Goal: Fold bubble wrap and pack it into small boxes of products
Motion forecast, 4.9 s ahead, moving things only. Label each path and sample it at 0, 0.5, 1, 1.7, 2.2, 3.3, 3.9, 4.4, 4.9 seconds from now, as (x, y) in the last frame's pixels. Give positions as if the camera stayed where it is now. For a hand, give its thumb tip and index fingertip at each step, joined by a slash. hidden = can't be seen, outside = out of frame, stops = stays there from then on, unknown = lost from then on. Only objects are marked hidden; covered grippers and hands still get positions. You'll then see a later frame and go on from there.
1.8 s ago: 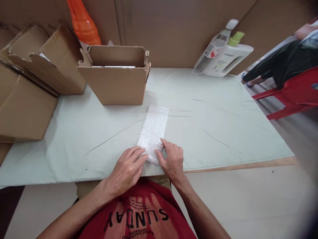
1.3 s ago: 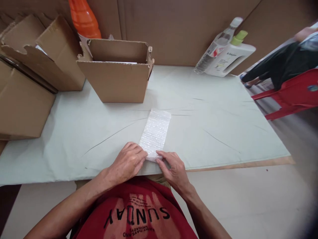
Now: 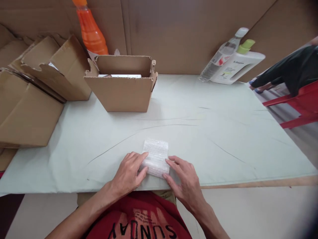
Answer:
bubble wrap strip: (156, 158) (149, 163) (141, 161) (150, 70) (145, 76) (145, 76) hidden hidden hidden
small cardboard box with white product carton: (124, 86) (124, 86) (124, 86) (124, 86) (124, 86) (172, 110) (287, 98) (289, 81) (226, 76)
left hand: (145, 165)/(150, 155) (143, 163)/(136, 144) (137, 158)/(129, 142) (128, 128)/(131, 123) (120, 124)/(120, 118) (135, 127)/(127, 117) (190, 143)/(194, 131) (159, 155)/(165, 150) (122, 137)/(128, 126)
right hand: (165, 173)/(163, 163) (158, 168)/(156, 161) (152, 168)/(152, 161) (157, 61)/(156, 66) (156, 60)/(157, 65) (178, 152)/(207, 119) (265, 122)/outside (256, 112)/(265, 111) (147, 160)/(140, 149)

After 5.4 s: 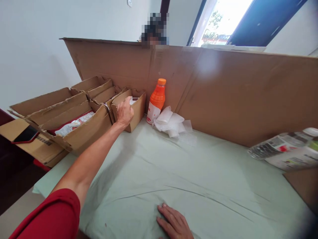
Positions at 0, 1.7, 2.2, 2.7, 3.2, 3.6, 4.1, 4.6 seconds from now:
small cardboard box with white product carton: (130, 110) hidden (182, 166) (170, 158) (177, 151) stops
bubble wrap strip: hidden (173, 121) (191, 108) (229, 191) (229, 191) (222, 182) (207, 224) outside
right hand: (159, 234)/(155, 218) (187, 121)/(180, 116) (204, 108)/(206, 110) (254, 237)/(253, 223) (190, 177)/(189, 172) (214, 197)/(210, 180) outside/(196, 233) (207, 214)/(198, 203)

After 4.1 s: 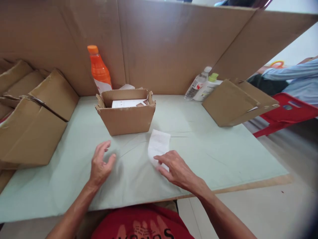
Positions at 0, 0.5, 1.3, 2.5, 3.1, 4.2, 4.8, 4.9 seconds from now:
bubble wrap strip: (159, 149) (155, 163) (154, 159) (151, 176) (145, 175) (140, 89) (104, 98) (103, 100)
left hand: (114, 153)/(112, 142) (146, 183)/(152, 173) (144, 171)/(145, 158) (142, 172)/(141, 158) (142, 180)/(145, 173) (107, 129)/(98, 119) (117, 135)/(108, 121) (117, 135)/(108, 121)
right hand: (162, 163)/(156, 158) (159, 144)/(155, 142) (167, 171)/(164, 165) (158, 175)/(159, 173) (154, 181)/(155, 157) (140, 94)/(145, 88) (107, 102)/(107, 102) (103, 104)/(103, 104)

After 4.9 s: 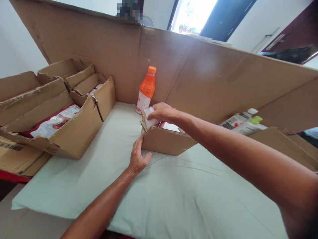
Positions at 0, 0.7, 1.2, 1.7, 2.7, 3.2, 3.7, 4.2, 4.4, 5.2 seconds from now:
small cardboard box with white product carton: (166, 138) (167, 137) (168, 135) (168, 133) hidden outside outside (279, 191) stops
cardboard box with snack bags: (62, 126) (62, 126) (62, 126) (62, 126) (62, 126) (62, 126) (62, 126) (65, 125) (81, 130) (148, 156)
left hand: (148, 152)/(144, 135) (148, 152)/(145, 136) (147, 153)/(144, 137) (154, 144)/(149, 129) (208, 204)/(206, 182) (197, 212)/(195, 201) (160, 187)/(164, 173) (69, 130)/(71, 115) (91, 149)/(103, 136) (135, 169)/(130, 156)
right hand: (150, 120)/(148, 119) (151, 123)/(152, 125) (169, 115)/(168, 118) (184, 148)/(185, 137) unknown

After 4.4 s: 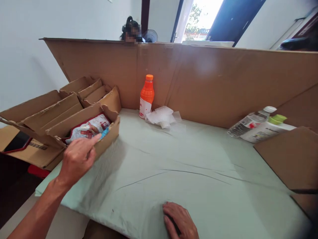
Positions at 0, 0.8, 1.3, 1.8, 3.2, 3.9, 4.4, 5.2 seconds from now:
cardboard box with snack bags: (88, 133) (152, 159) (157, 143) (155, 145) hidden hidden (138, 148) (143, 143)
bubble wrap strip: hidden hidden hidden hidden (174, 119) (171, 117) (198, 137) (203, 154)
left hand: (92, 147)/(101, 136) (134, 169)/(130, 158) (140, 153)/(135, 145) (139, 154)/(134, 146) unknown
right hand: (168, 217)/(163, 209) (176, 189)/(172, 176) (188, 129)/(183, 126) (189, 114)/(185, 112) (172, 186)/(172, 162) (176, 130)/(173, 123) (201, 143)/(201, 148) (204, 167)/(199, 163)

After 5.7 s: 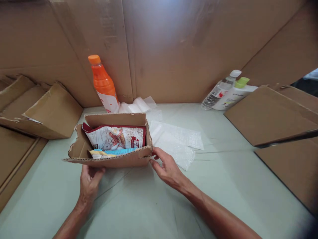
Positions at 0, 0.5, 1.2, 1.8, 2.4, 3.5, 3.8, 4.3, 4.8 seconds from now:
cardboard box with snack bags: (113, 143) (116, 134) stops
bubble wrap strip: (173, 150) (171, 147) (162, 188) (159, 181) (156, 205) (156, 196) (156, 199) (153, 209) (145, 217)
left hand: (104, 165)/(97, 159) (105, 180)/(92, 166) (154, 205)/(153, 194) (149, 216)/(152, 196) (137, 232)/(149, 228) (143, 228)/(148, 205) (143, 208)/(146, 189) (142, 213)/(146, 194) (138, 212)/(138, 194)
right hand: (151, 161)/(143, 151) (178, 148)/(178, 146) (178, 197)/(173, 189) (179, 151)/(172, 142) (169, 190)/(157, 187) (163, 224)/(155, 217) (167, 227)/(158, 216) (164, 228)/(158, 214) (157, 227)/(151, 213)

